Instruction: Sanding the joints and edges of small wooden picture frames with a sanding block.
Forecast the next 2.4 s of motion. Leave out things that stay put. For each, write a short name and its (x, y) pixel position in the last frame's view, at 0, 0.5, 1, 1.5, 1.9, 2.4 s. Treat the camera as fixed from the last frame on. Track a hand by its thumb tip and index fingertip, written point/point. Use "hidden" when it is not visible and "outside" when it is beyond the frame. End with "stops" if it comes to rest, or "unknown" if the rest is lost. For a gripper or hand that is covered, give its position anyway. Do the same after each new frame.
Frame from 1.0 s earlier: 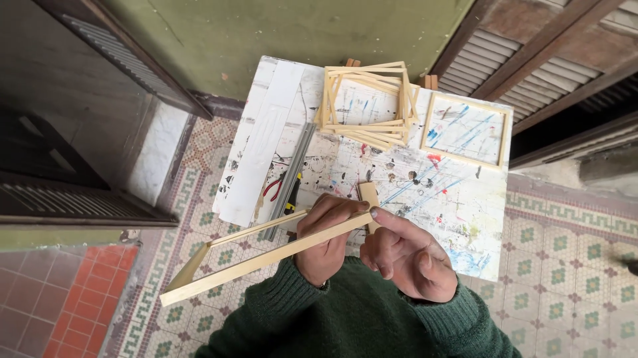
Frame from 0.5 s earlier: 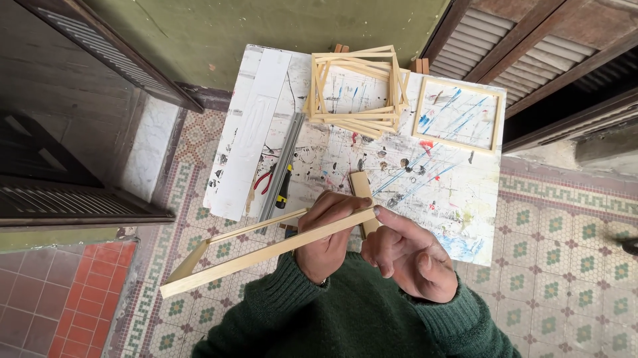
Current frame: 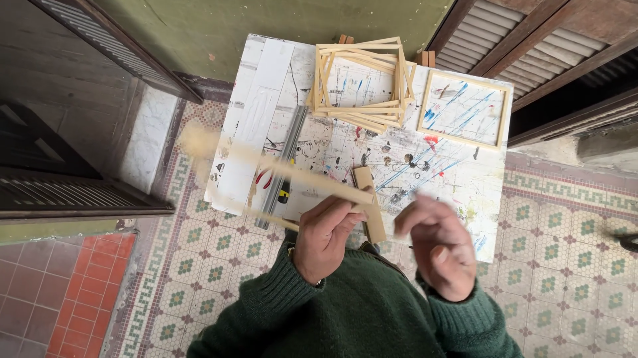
small wooden picture frame: (271, 183) (381, 174) (380, 176) (370, 197) (369, 196) (283, 158)
left hand: (357, 214)/(367, 193) (360, 222)/(371, 203) (357, 222)/(367, 203) (299, 177)/(324, 176) (292, 175)/(315, 170) (326, 191)/(332, 175)
right hand: (438, 252)/(404, 206) (400, 255)/(462, 180) (391, 265)/(457, 188) (475, 260)/(537, 182) (456, 248)/(496, 179) (405, 217)/(441, 171)

